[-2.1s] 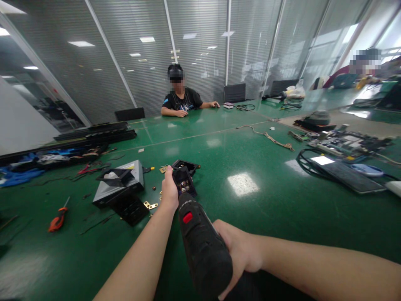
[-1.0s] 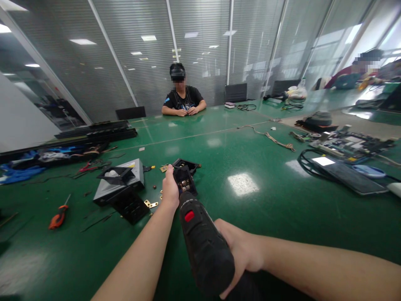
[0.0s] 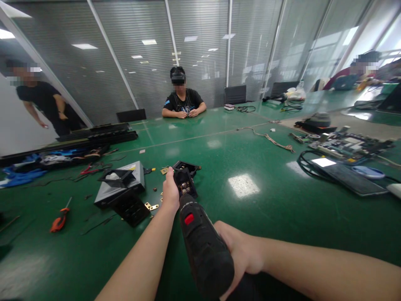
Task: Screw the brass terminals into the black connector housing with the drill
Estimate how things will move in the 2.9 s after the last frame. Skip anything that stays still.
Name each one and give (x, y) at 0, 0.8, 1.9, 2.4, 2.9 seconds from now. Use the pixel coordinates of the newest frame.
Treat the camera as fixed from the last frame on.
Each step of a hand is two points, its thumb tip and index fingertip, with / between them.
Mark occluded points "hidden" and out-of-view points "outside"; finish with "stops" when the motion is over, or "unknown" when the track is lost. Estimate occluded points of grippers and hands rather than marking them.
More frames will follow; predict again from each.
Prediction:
right hand: outside/(207, 277) outside/(206, 272) outside/(203, 267) unknown

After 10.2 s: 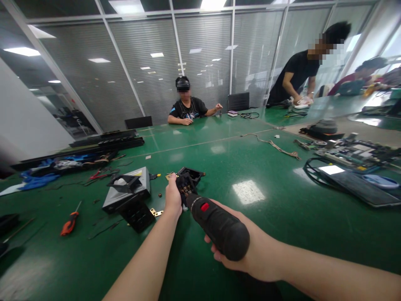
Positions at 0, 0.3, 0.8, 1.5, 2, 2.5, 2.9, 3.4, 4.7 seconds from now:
right hand: (216, 269)/(205, 200) (218, 272)/(204, 200) (217, 276)/(201, 199) (218, 274)/(200, 201) (217, 274)/(199, 204) (216, 272)/(205, 201) (213, 271)/(198, 201) (212, 273)/(201, 200) (208, 274)/(201, 210)

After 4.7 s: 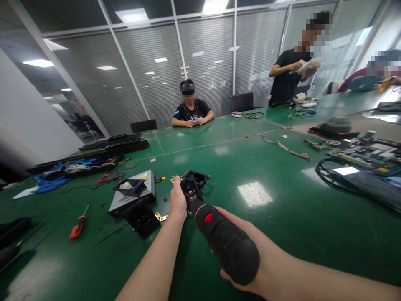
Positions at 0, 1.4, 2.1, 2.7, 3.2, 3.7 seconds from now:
right hand: (217, 288)/(207, 216) (218, 288)/(206, 215) (221, 289)/(208, 213) (227, 292)/(209, 207) (223, 286)/(209, 206) (222, 286)/(207, 207)

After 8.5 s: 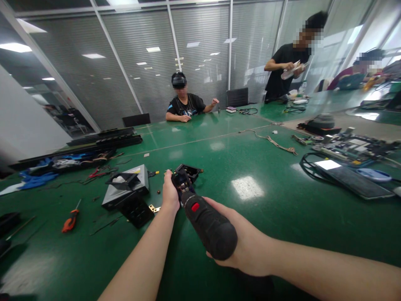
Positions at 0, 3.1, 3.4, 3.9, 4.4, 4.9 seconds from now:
right hand: (207, 264)/(196, 198) (208, 268)/(215, 244) stops

